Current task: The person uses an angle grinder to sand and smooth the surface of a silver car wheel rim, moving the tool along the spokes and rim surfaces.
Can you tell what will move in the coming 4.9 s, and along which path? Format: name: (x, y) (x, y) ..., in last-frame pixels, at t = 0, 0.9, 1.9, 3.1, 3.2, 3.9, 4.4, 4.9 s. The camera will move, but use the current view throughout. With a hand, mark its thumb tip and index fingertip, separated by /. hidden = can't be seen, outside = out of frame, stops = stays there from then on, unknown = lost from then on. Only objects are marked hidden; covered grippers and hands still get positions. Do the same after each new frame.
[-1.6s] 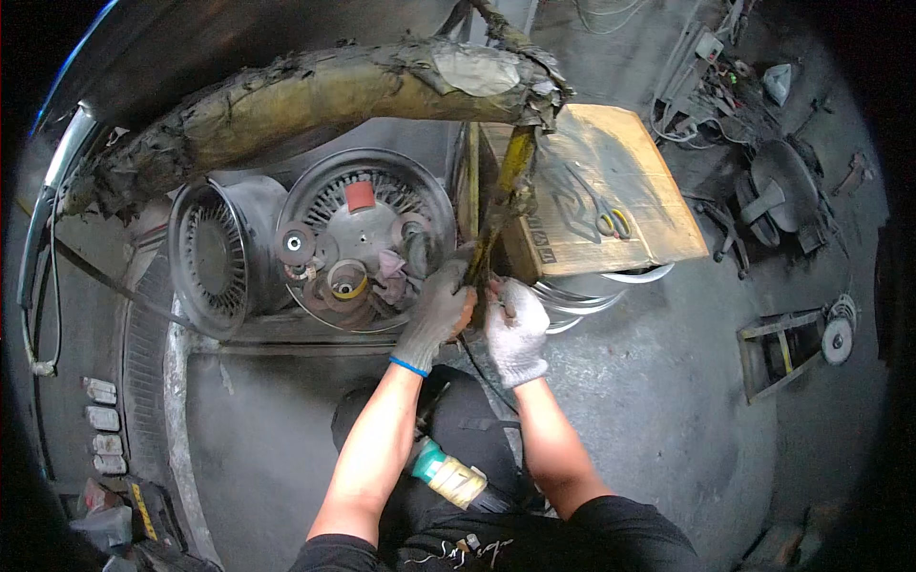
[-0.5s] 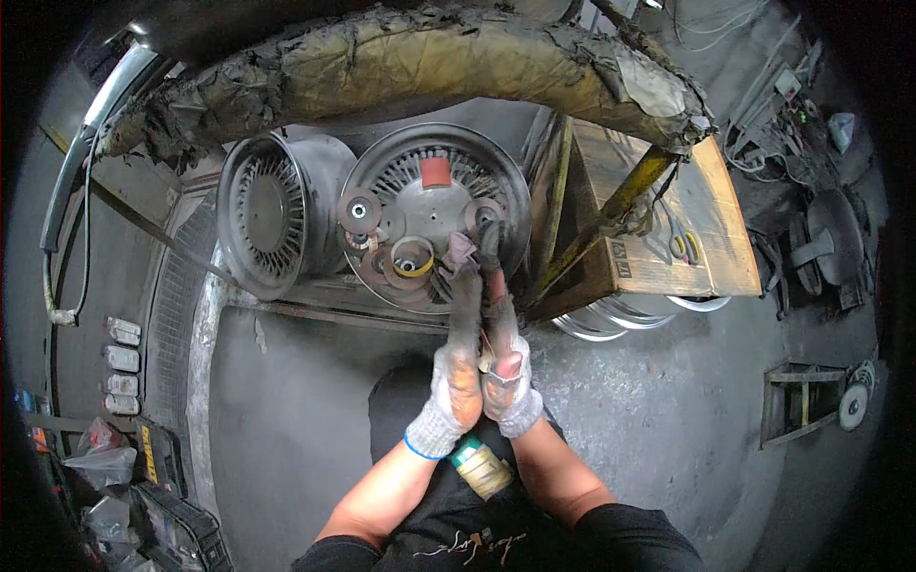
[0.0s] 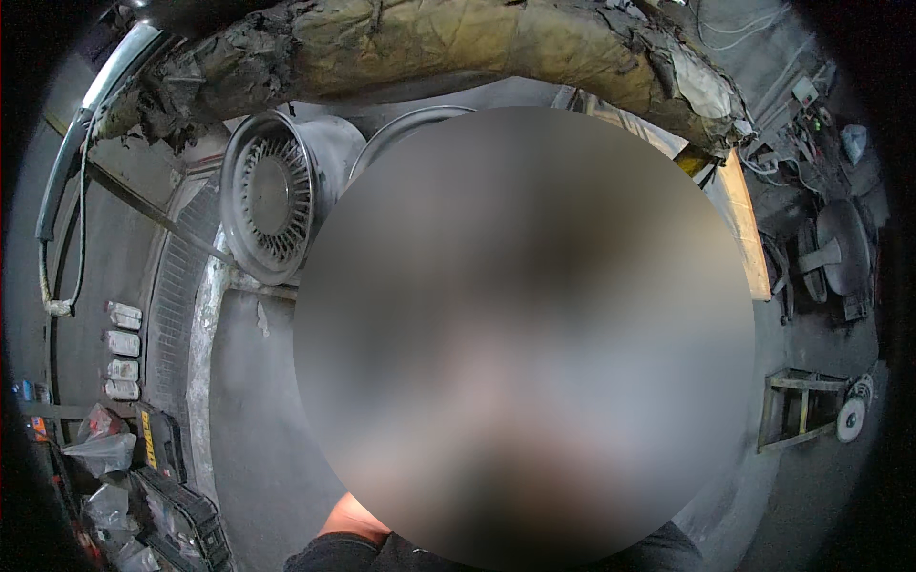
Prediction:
red sandpaper piece: hidden hidden (460, 378) (489, 374) (494, 378) (448, 369) (414, 361) (433, 372)
left hand: (493, 362)/(495, 347) (442, 395)/(489, 348) (348, 345)/(403, 266) (423, 391)/(477, 345) (477, 391)/(483, 353) (509, 443)/(507, 433) (399, 362)/(405, 335) (428, 382)/(419, 360)
right hand: (489, 391)/(483, 290) (521, 371)/(477, 291) (447, 414)/(452, 342) (566, 289)/(529, 248) (588, 271)/(545, 237) (503, 252)/(496, 232) (427, 383)/(430, 338) (438, 392)/(434, 373)

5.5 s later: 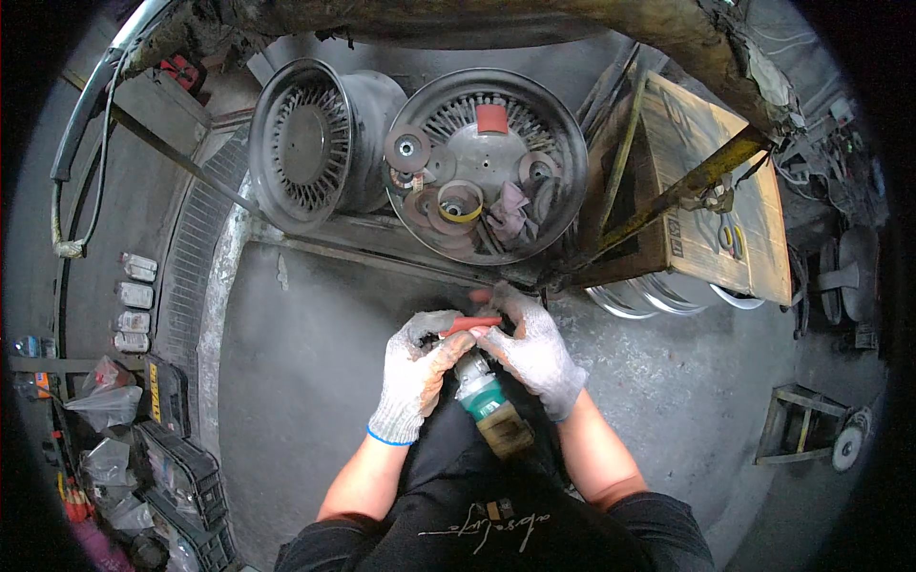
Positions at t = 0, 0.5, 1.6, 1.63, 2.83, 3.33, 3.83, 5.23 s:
red sandpaper piece: (469, 325) (452, 331) (462, 352) (459, 352) (369, 375) (381, 352) (388, 350) (391, 355)
green angle grinder with taped body: (491, 412) (491, 412) (491, 412) (491, 412) (470, 403) (475, 407) (474, 406) (481, 409)
left hand: (468, 338)/(456, 315) (450, 336)/(442, 316) (472, 373)/(468, 333) (486, 393)/(490, 354) (379, 385)/(366, 353) (382, 356)/(379, 332) (390, 353)/(384, 332) (390, 363)/(379, 350)
right hand: (472, 329)/(486, 293) (490, 336)/(475, 301) (506, 345)/(518, 323) (511, 345)/(521, 324) (440, 347)/(437, 338) (428, 355)/(425, 342) (428, 355)/(424, 341) (421, 357)/(422, 344)

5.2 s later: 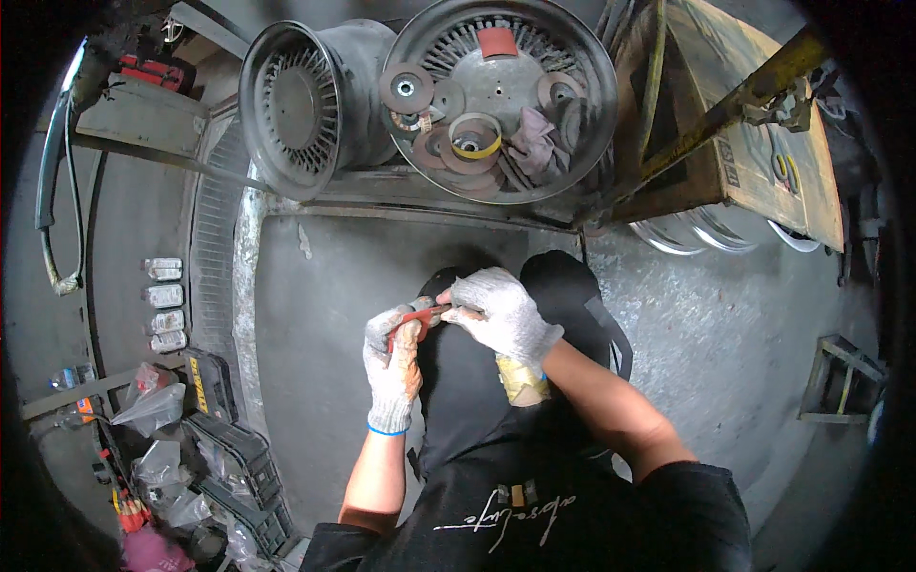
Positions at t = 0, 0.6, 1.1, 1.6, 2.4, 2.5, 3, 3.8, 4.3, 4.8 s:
red sandpaper piece: (417, 319) (407, 321) (376, 346) (378, 352) (405, 319) (408, 317) (411, 319) (412, 319) (409, 319) (417, 324)
green angle grinder with taped body: (521, 373) (520, 373) (504, 391) (504, 391) (518, 372) stops
left hand: (415, 329)/(403, 314) (417, 325)/(400, 313) (367, 357)/(351, 350) (380, 371)/(340, 343) (407, 331)/(398, 306) (408, 330)/(397, 305) (411, 332)/(401, 309) (413, 332)/(403, 311) (410, 334)/(400, 312) (419, 335)/(409, 317)
right hand: (450, 318)/(450, 302) (428, 321)/(421, 297) (410, 358)/(388, 330) (414, 368)/(399, 323) (455, 322)/(451, 302) (455, 318)/(452, 301) (459, 316)/(449, 303) (455, 319)/(444, 303) unknown

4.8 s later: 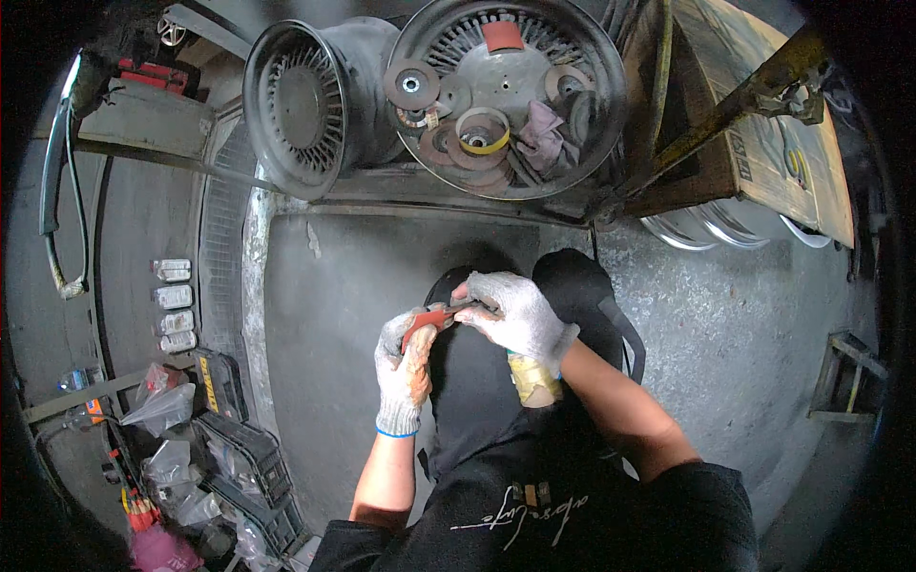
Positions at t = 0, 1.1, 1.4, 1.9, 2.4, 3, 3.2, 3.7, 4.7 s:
right hand: (460, 317)/(462, 298) (461, 320)/(462, 303) (459, 322)/(459, 307) (458, 323)/(458, 307) (456, 321)/(459, 309) (455, 317)/(453, 316) (459, 328)/(455, 314) stops

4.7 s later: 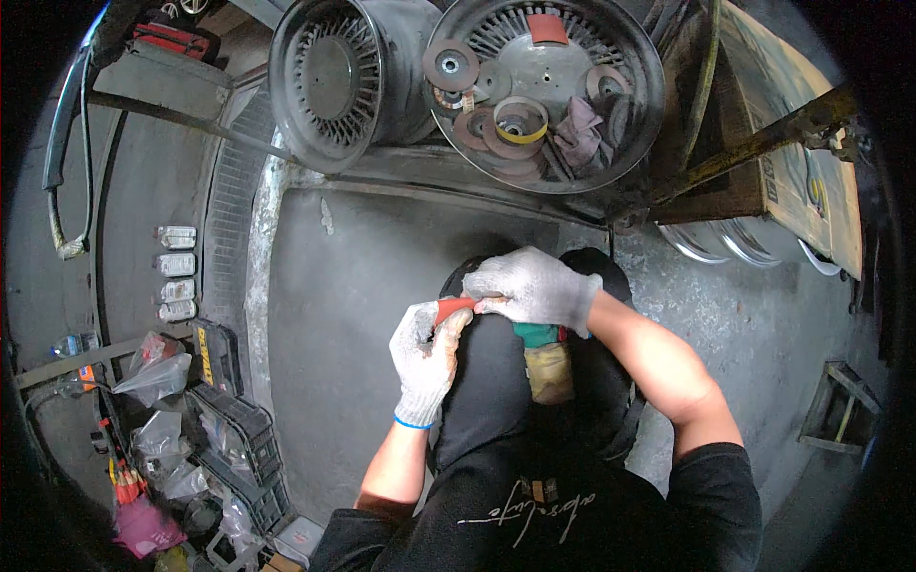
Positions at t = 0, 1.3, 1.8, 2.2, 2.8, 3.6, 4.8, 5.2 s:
left hand: (463, 316)/(457, 306) (460, 310)/(456, 307) (454, 310)/(451, 304) (457, 312)/(427, 299) (455, 315)/(435, 307) (464, 307)/(437, 294) (456, 318)/(454, 336) (459, 323)/(459, 343)
right hand: (482, 312)/(476, 297) (483, 310)/(473, 293) (475, 316)/(471, 299) (480, 309)/(476, 291) (480, 316)/(477, 294) (488, 313)/(497, 300) (479, 311)/(477, 290) (480, 309)/(484, 298)

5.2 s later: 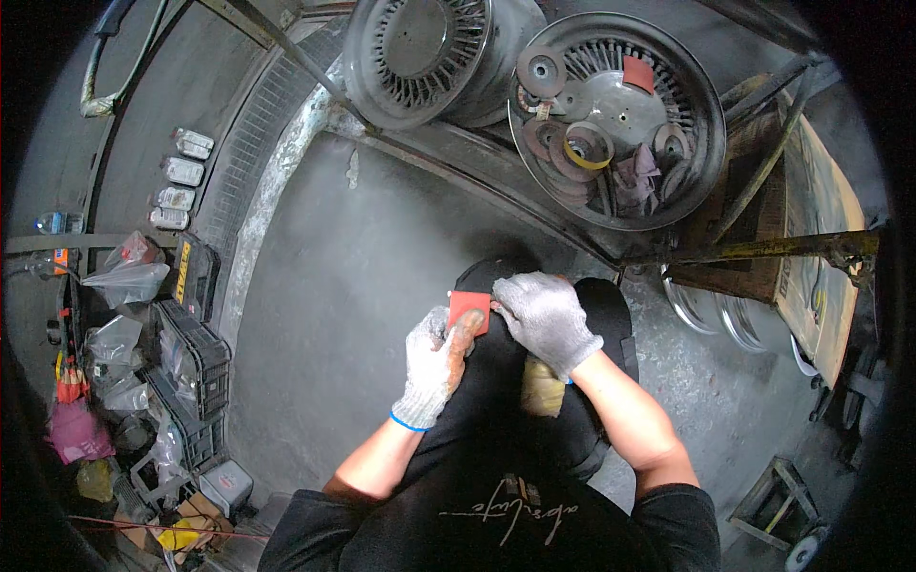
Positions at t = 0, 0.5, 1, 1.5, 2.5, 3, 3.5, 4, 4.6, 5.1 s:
left hand: (476, 314)/(467, 334) (476, 316)/(470, 334) (469, 317)/(469, 319) (472, 318)/(471, 320) (468, 314)/(471, 314) (464, 309)/(463, 307) (469, 309)/(469, 304) (472, 302)/(459, 304) (463, 300)/(455, 308) (465, 292)/(444, 279)

